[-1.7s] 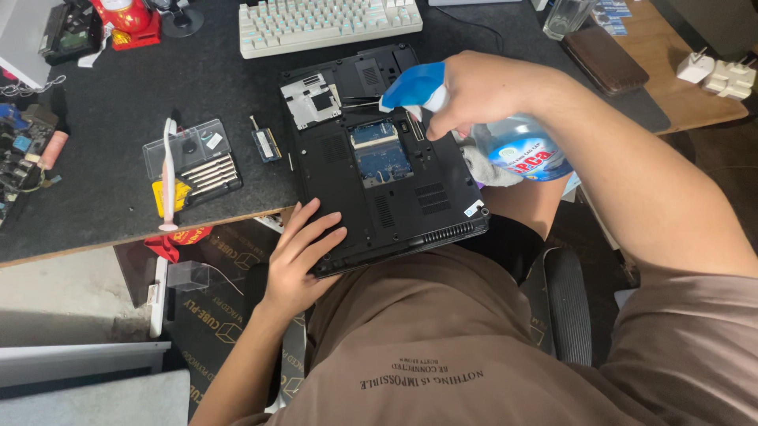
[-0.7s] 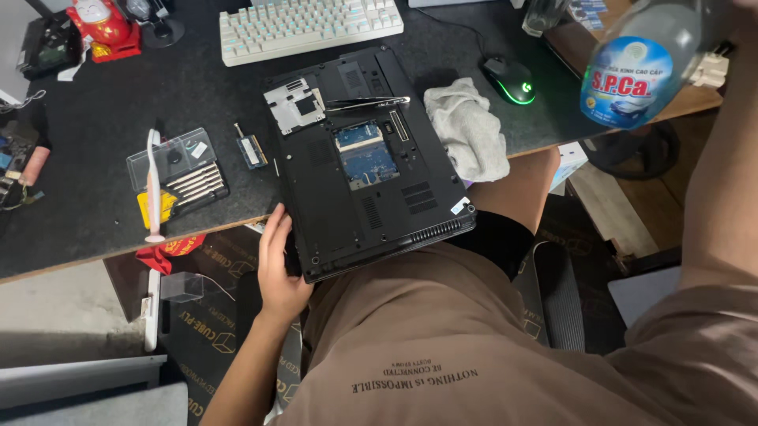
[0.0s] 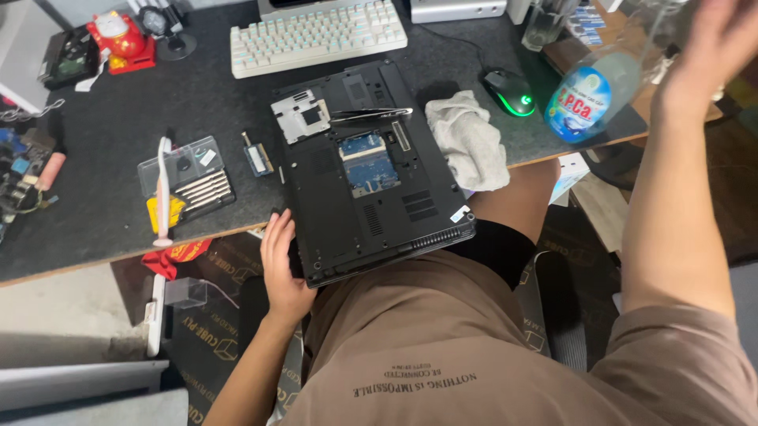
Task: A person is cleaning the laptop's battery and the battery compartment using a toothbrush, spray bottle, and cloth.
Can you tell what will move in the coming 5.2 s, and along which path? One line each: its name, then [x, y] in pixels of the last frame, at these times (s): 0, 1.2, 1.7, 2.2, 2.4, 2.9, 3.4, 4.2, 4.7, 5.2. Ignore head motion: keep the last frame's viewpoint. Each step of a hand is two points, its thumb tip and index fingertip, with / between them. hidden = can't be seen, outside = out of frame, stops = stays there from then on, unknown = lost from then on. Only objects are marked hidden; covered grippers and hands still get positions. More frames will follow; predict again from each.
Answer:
white and pink toothbrush: [162, 192] [158, 188] [155, 197] [335, 90] [361, 61] [396, 134] [405, 135] [399, 144] [401, 144] [405, 148]
left hand: [320, 262]/[295, 227] [196, 217]/[165, 234] [166, 232]/[131, 236] [324, 185]/[310, 193] [338, 191]/[326, 180] [289, 206]/[291, 215] [282, 216]/[290, 223] [329, 282]/[350, 266] [348, 276]/[310, 235] [340, 276]/[311, 238]
right hand: outside [329, 136]/[322, 136] [350, 119]/[343, 114] [331, 120]/[319, 102] [373, 91]/[348, 53] [393, 142]/[393, 138] [407, 142]/[400, 138] [406, 154]/[397, 149] [399, 151]/[403, 153] [406, 157]/[399, 157]

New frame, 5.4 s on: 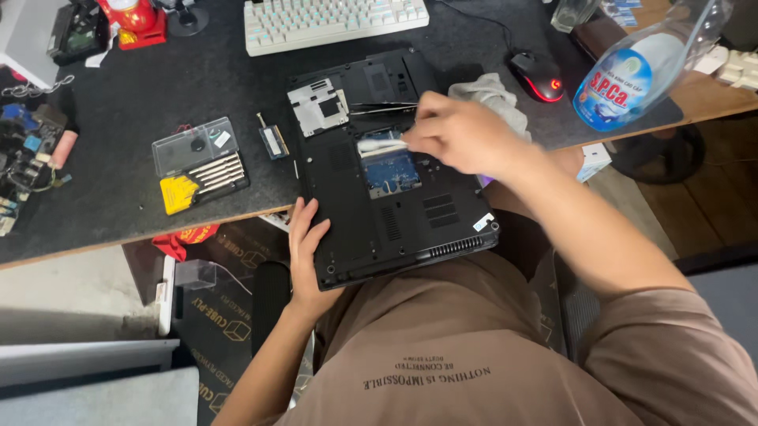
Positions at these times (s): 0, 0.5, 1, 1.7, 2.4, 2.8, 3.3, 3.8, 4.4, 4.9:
white and pink toothbrush: [410, 141] [410, 124] [422, 128] [471, 104] [419, 131] [426, 120] [445, 119] [441, 143] [394, 155] [408, 134]
right hand: [418, 150]/[411, 146] [415, 131]/[408, 127] [420, 137]/[414, 137] [482, 118]/[468, 96] [425, 131]/[422, 128] [423, 127]/[434, 127] [446, 131]/[455, 133] [446, 155]/[455, 158] [401, 154]/[406, 159] [413, 136]/[422, 141]

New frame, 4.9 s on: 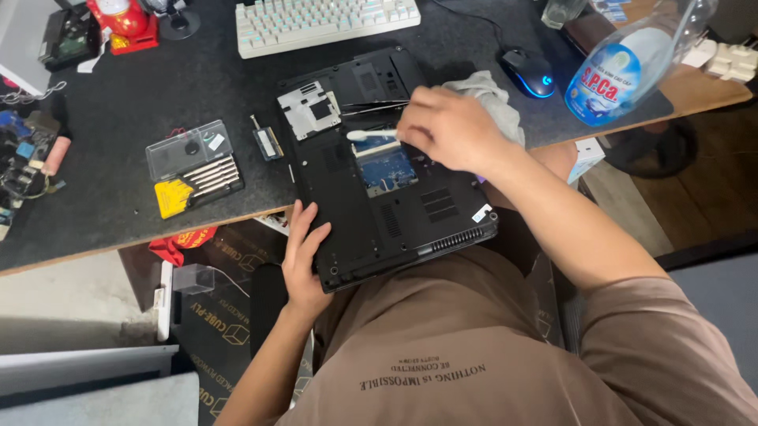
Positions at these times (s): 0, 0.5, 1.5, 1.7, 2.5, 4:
white and pink toothbrush: [400, 133] [412, 133] [422, 108] [384, 132] [424, 129] [445, 112]
left hand: [347, 257]/[329, 229] [346, 256]/[329, 228] [342, 257]/[325, 229] [342, 255]/[326, 228] [289, 254]/[318, 236] [214, 138]/[208, 127]
right hand: [405, 135]/[415, 140] [418, 141]/[422, 144] [430, 120]/[427, 126] [395, 133]/[400, 139] [431, 134]/[433, 136] [458, 120]/[449, 108]

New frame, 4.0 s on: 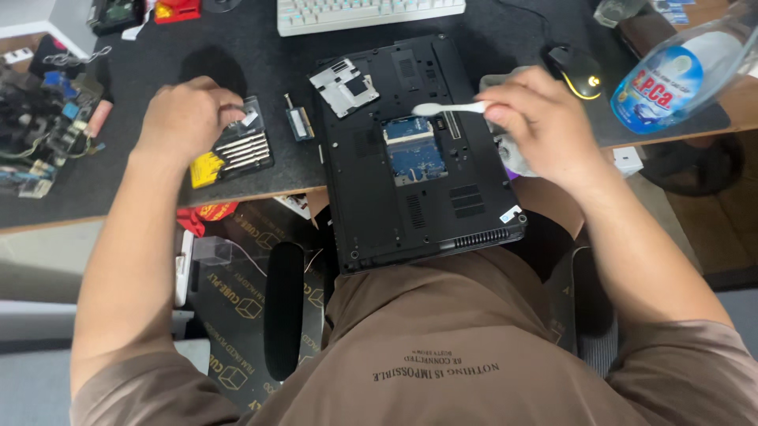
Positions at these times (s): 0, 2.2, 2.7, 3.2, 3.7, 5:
clear spray bottle with blue label and trigger: [682, 73] hidden hidden [565, 170] [535, 226] [537, 160]
white and pink toothbrush: [480, 108] [292, 243] [338, 276] [317, 267] [323, 269] [307, 265]
left hand: [245, 116]/[240, 105] [309, 223]/[346, 214] [352, 270]/[383, 255] [322, 256]/[368, 248] [315, 273]/[366, 250] [300, 254]/[354, 254]

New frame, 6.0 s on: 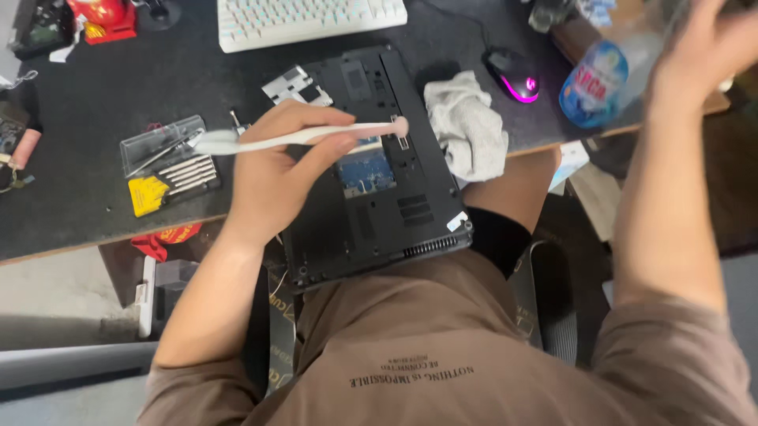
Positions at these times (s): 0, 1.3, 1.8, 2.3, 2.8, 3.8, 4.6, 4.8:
white and pink toothbrush: [302, 136] [407, 114] [407, 116] [415, 125] [400, 119] [409, 124] [394, 125] [411, 122]
left hand: [355, 140]/[353, 131] [322, 260]/[315, 226] [321, 259]/[317, 227] [318, 257]/[313, 223] [315, 255]/[313, 224] [287, 248]/[331, 246] [270, 249]/[336, 243] [269, 249]/[336, 243]

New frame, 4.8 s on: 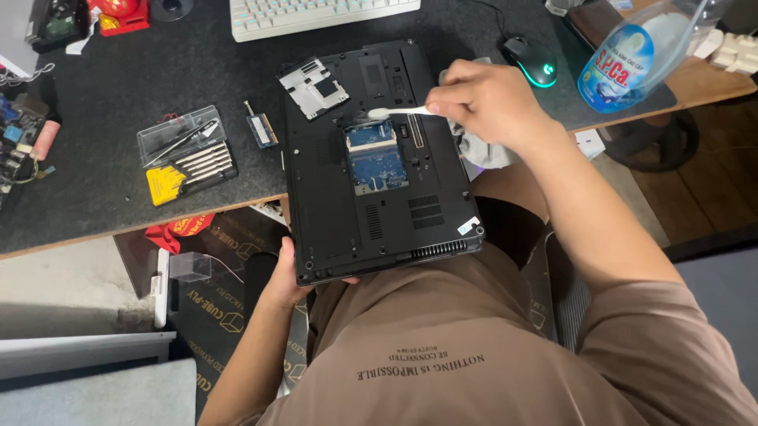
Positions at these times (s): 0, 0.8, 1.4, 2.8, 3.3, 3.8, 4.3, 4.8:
white and pink toothbrush: [429, 110] [443, 112] [437, 116] [407, 133] [416, 144] [427, 125] [423, 111] [415, 126]
left hand: [288, 239]/[353, 233] [290, 241]/[350, 230] [290, 238]/[334, 221] [258, 173]/[278, 162] [263, 176]/[276, 163] [260, 177]/[283, 166] [262, 181]/[280, 169] [262, 182]/[302, 194]
right hand: [431, 110]/[430, 110] [446, 117]/[443, 114] [441, 121]/[441, 119] [421, 147]/[409, 144] [424, 155]/[411, 146] [435, 135]/[430, 128] [443, 116]/[430, 106] [425, 131]/[421, 123]

